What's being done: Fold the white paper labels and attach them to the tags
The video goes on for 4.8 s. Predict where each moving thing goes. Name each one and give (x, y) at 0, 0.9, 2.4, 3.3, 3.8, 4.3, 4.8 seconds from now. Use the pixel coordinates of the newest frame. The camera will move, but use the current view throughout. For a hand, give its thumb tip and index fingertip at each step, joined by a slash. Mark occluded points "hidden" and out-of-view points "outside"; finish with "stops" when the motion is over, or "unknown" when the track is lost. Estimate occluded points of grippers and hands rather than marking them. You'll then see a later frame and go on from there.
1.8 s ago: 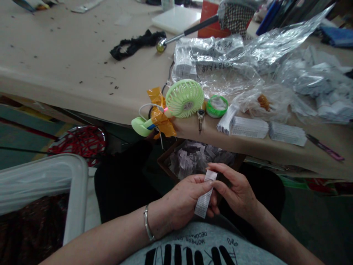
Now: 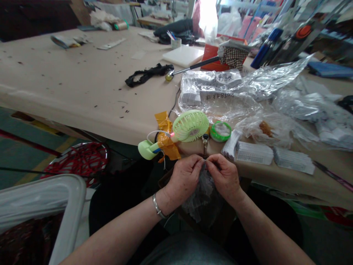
white paper label bundle: (204, 165) (197, 172) hidden hidden hidden hidden hidden
white paper label bundle: hidden hidden (234, 183) (228, 188) (226, 184) (222, 186) (228, 201)
left hand: (203, 162)/(205, 168) (202, 177)/(204, 176) (246, 180)/(247, 183) (235, 180)/(237, 183) (237, 180)/(236, 180) (231, 176)/(229, 179) (238, 189)/(242, 199)
right hand: (209, 162)/(207, 165) (236, 161)/(233, 157) (241, 188)/(236, 189) (286, 177)/(284, 173) (231, 194)/(223, 193) (226, 195)/(219, 195) (242, 199)/(227, 177)

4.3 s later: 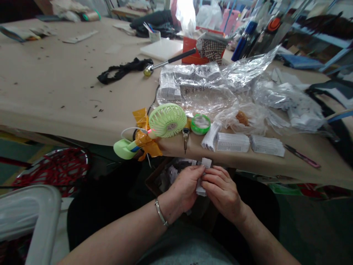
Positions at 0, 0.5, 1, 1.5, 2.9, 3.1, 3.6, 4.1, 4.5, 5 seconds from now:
white paper label bundle: (202, 177) (207, 190) (204, 194) (199, 191) (185, 159) (185, 159) (185, 163) (181, 167) hidden hidden
white paper label bundle: hidden hidden hidden hidden hidden hidden hidden hidden (214, 146) (207, 171)
left hand: (210, 167)/(209, 170) (215, 178)/(219, 187) (213, 183)/(214, 192) (207, 178)/(210, 187) (182, 157)/(187, 161) (182, 156)/(187, 160) (182, 162)/(187, 165) (187, 172)/(190, 172) (208, 165)/(210, 170) (215, 162)/(218, 164)
right hand: (207, 186)/(200, 186) (219, 187)/(207, 168) (212, 186)/(204, 169) (208, 179)/(206, 163) (189, 157)/(189, 160) (189, 156)/(188, 159) (191, 166)/(190, 163) (215, 153)/(211, 148) (217, 155)/(216, 154) (225, 159)/(224, 151)

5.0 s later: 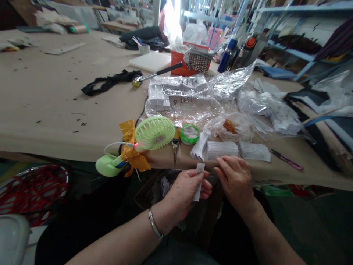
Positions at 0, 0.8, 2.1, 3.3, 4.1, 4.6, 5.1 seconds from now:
white paper label bundle: (199, 183) (202, 193) (196, 194) (195, 209) (197, 219) (189, 204) (186, 206)
left hand: (206, 173)/(209, 175) (209, 179)/(213, 184) (205, 185)/(207, 184) (208, 194)/(208, 199) (210, 204)/(212, 214) (202, 192)/(203, 198) (200, 194)/(199, 201)
right hand: (216, 169)/(214, 161) (206, 197)/(203, 200) (201, 203)/(193, 205) (202, 192)/(197, 178) (207, 209)/(200, 200) (198, 193)/(193, 179) (195, 190)/(190, 183)

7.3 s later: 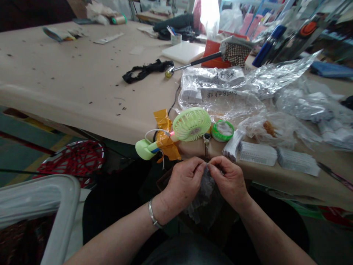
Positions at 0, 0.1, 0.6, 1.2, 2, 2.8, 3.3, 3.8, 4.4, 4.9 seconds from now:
white paper label bundle: (206, 168) (207, 167) (206, 163) (191, 172) hidden hidden hidden hidden hidden hidden
white paper label bundle: hidden hidden hidden hidden hidden (229, 179) (230, 184) (234, 187) (226, 190) (224, 186)
left hand: (204, 166)/(208, 171) (204, 165)/(207, 170) (203, 161)/(205, 169) (194, 173)/(199, 166) (209, 182)/(213, 184) (237, 172)/(239, 175) (238, 177)/(242, 180) (247, 183)/(245, 185) (234, 179)/(237, 185) (237, 183)/(235, 183)
right hand: (210, 165)/(209, 169) (210, 164)/(209, 167) (211, 161)/(209, 164) (230, 143)/(228, 132) (236, 165)/(234, 158) (249, 172)/(250, 161) (258, 178)/(252, 175) (239, 197)/(231, 197) (291, 180)/(287, 174) (227, 196)/(220, 197)

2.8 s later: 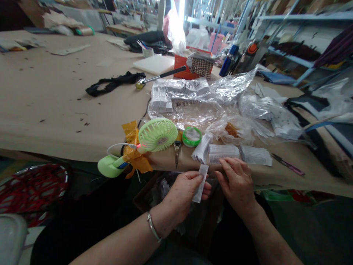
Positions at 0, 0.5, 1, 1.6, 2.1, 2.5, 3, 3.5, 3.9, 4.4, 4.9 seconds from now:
white paper label bundle: (200, 183) (201, 188) (202, 191) (199, 195) (194, 192) (192, 192) (193, 199) (197, 213) (194, 209) (190, 207) (182, 205)
left hand: (206, 176)/(209, 178) (207, 180)/(212, 183) (212, 185)/(212, 187) (205, 183)/(208, 188) (204, 186)/(204, 187) (199, 185)/(199, 187) (200, 186)/(205, 193) (206, 201)/(209, 209) (204, 196)/(205, 205) (200, 193)/(201, 201) (190, 192)/(194, 200)
right hand: (218, 173)/(217, 163) (224, 178)/(218, 177) (208, 200)/(200, 202) (253, 174)/(250, 169) (199, 201)/(191, 204) (197, 206)/(189, 208) (210, 197)/(209, 185) (206, 207)/(198, 197) (202, 197)/(194, 182) (199, 194)/(195, 181) (190, 186)/(191, 190)

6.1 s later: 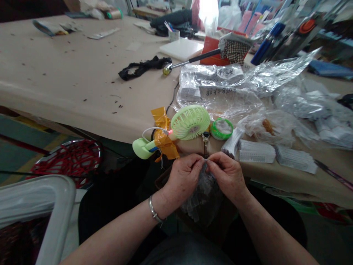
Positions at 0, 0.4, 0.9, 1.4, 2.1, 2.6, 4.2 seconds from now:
white paper label bundle: (205, 164) (205, 168) (196, 171) hidden hidden hidden hidden
white paper label bundle: hidden hidden hidden (236, 157) (223, 181) (230, 188) (221, 179)
left hand: (203, 161)/(206, 168) (202, 166)/(206, 172) (199, 176)/(203, 176) (231, 170)/(233, 177) (231, 173)/(234, 176) (243, 179)/(243, 184) (229, 181)/(223, 183)
right hand: (209, 162)/(208, 166) (210, 171)/(208, 168) (233, 162)/(233, 156) (240, 172)/(238, 173) (252, 167)/(247, 163) (235, 197)/(228, 199) (228, 202)/(220, 200)

